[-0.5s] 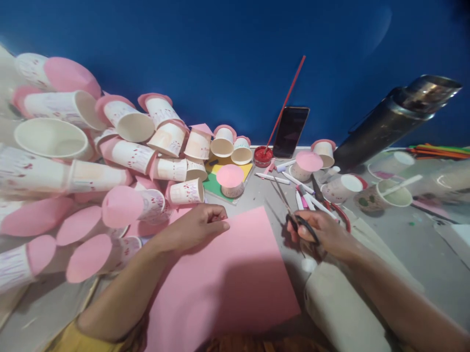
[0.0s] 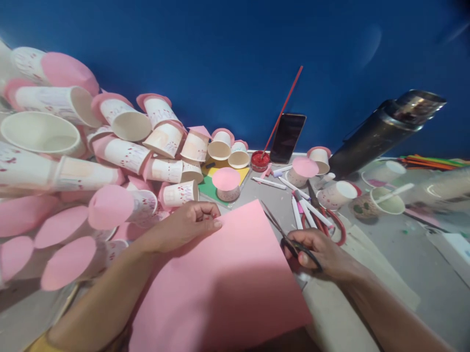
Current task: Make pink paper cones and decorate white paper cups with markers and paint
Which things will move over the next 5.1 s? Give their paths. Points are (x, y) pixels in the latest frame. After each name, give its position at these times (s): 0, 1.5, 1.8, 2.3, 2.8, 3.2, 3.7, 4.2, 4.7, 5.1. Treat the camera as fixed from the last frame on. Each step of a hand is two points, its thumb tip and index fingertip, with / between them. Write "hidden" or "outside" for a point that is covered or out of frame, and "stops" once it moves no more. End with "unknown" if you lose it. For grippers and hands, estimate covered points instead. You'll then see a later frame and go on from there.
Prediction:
pink paper sheet: (220, 279) (220, 282) (219, 283) (219, 285) (218, 288) (217, 291) (217, 296) (217, 298) stops
black-handled metal scissors: (288, 242) (288, 244) (289, 245) (293, 243) (298, 241) (300, 238) (303, 234) stops
left hand: (225, 222)/(209, 227) (226, 229)/(209, 232) (228, 226)/(210, 233) (227, 227)/(212, 235) (226, 228)/(211, 236) (227, 230)/(212, 237) (228, 233)/(212, 237) stops
right hand: (297, 260)/(289, 260) (292, 262)/(293, 265) (290, 265)/(296, 266) (291, 263)/(303, 265) (295, 256)/(309, 262) (298, 253)/(319, 259) (307, 252)/(327, 251) (307, 251)/(323, 244) (304, 249)/(320, 247) (304, 246)/(319, 245)

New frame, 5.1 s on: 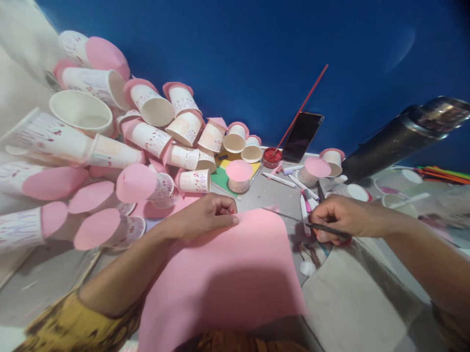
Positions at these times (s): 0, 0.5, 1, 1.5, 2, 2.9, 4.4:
pink paper sheet: (227, 277) (227, 274) (232, 273) (251, 272) (234, 193) (232, 178) (229, 181)
black-handled metal scissors: (310, 226) (309, 202) (303, 206) (300, 206) (308, 196) (299, 225) (282, 248)
left hand: (241, 222)/(226, 223) (239, 218)/(224, 221) (247, 217)/(229, 220) (226, 227)/(213, 231) (291, 259)/(275, 269) (249, 210)/(258, 211) (248, 215)/(279, 234)
right hand: (310, 239)/(326, 241) (308, 221)/(319, 223) (300, 226)/(288, 212) (291, 223)/(298, 215) (290, 211)/(293, 210) (304, 229)/(282, 237) (278, 253)/(275, 279)

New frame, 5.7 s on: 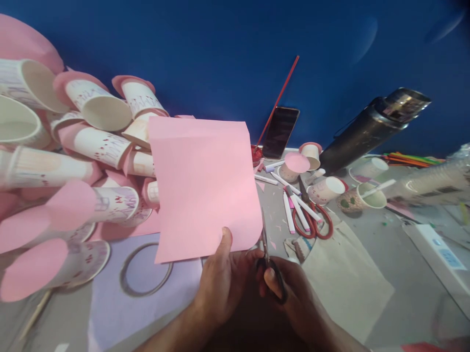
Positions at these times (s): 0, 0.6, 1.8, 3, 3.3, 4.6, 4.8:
pink paper sheet: (206, 188) (208, 187) (206, 188) (208, 192) (208, 196) (207, 202) (208, 202)
black-handled metal scissors: (267, 257) (270, 259) (274, 262) (276, 269) (274, 273) (272, 275) (272, 276)
left hand: (231, 224)/(269, 262) (231, 225)/(268, 239) (230, 225)/(254, 224) (221, 234)/(241, 228) (218, 238)/(237, 230) (217, 250)/(236, 242) (215, 250)/(236, 243)
right hand: (264, 267)/(261, 293) (267, 269)/(267, 295) (269, 271)/(270, 290) (275, 282)/(282, 299) (275, 287)/(284, 304) (272, 290)/(281, 307) (274, 292)/(287, 310)

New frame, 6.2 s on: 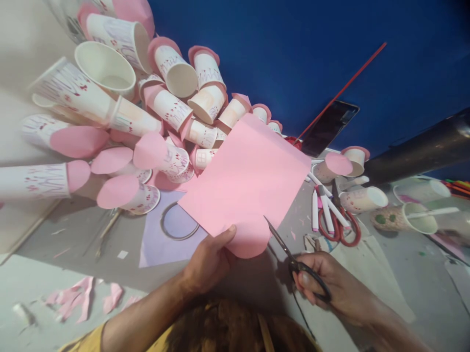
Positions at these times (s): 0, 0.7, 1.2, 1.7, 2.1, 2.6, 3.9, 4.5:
pink paper sheet: (247, 183) (250, 185) (252, 187) (255, 190) (255, 192) (257, 192) (254, 201) (258, 206)
left hand: (236, 222)/(248, 211) (238, 223)/(249, 212) (237, 226)/(250, 217) (238, 226)/(254, 228) (236, 227)/(254, 230) (236, 229)/(254, 234) (229, 221)/(240, 224) (232, 224)/(242, 223)
right hand: (295, 273)/(302, 293) (294, 273)/(298, 293) (295, 277)/(300, 294) (296, 277)/(301, 294) (297, 279)/(308, 297) (297, 283)/(309, 301) (291, 283)/(307, 295) (290, 287)/(307, 298)

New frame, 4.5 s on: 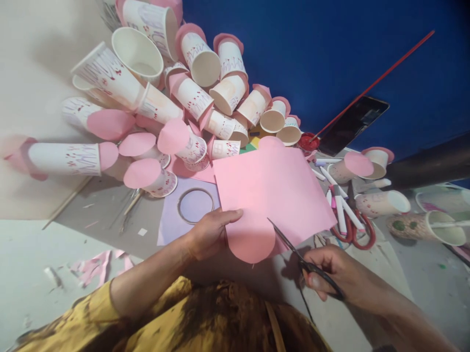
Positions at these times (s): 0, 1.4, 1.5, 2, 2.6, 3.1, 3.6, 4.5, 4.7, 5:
pink paper sheet: (272, 198) (276, 202) (277, 203) (279, 209) (277, 213) (278, 216) (281, 219) (282, 215) (281, 218) (283, 221)
black-handled metal scissors: (303, 261) (304, 260) (303, 260) (303, 260) (303, 259) (303, 259) (303, 260) (294, 253) (291, 253) (294, 255)
left hand: (245, 213)/(254, 214) (246, 213)/(255, 212) (246, 214)/(255, 213) (247, 218)/(255, 212) (251, 222)/(258, 215) (253, 221)/(255, 217) (256, 222)/(253, 222) (254, 222)/(256, 219) (254, 227)/(253, 223) (256, 229)/(255, 222)
right hand: (301, 277)/(316, 291) (302, 277)/(315, 288) (305, 279)/(314, 289) (300, 277)/(317, 288) (302, 279)/(320, 290) (299, 277)/(321, 286) (301, 277)/(323, 289) (300, 273)/(303, 282) (299, 273)/(305, 284) (300, 275)/(307, 284)

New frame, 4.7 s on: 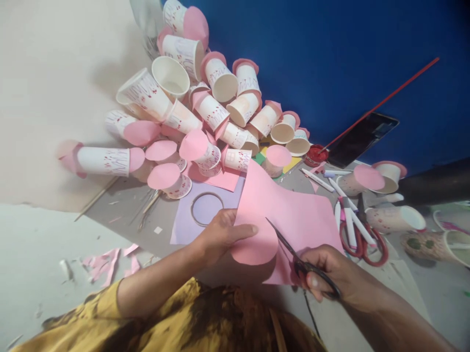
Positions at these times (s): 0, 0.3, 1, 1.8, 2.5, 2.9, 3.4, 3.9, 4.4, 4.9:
pink paper sheet: (289, 225) (291, 227) (291, 228) (292, 232) (294, 231) (295, 234) stops
black-handled metal scissors: (299, 260) (302, 263) (302, 263) (303, 265) (302, 266) (302, 268) (302, 270) (301, 269) (292, 257) (288, 259)
left hand: (263, 231)/(262, 228) (265, 233)/(264, 227) (261, 234)/(262, 227) (261, 241)/(262, 236) (264, 245)/(267, 239) (262, 248)/(270, 244) (260, 249)/(261, 249) (261, 250)/(252, 247) (254, 222)/(254, 220) (254, 222)/(242, 224)
right hand: (306, 279)/(312, 294) (308, 281)/(314, 294) (305, 282)/(314, 293) (302, 284)/(320, 296) (297, 287)/(320, 296) (299, 290)/(319, 298) (299, 291)/(316, 299) (294, 287)/(318, 296) (297, 277)/(301, 286) (293, 278)/(297, 288)

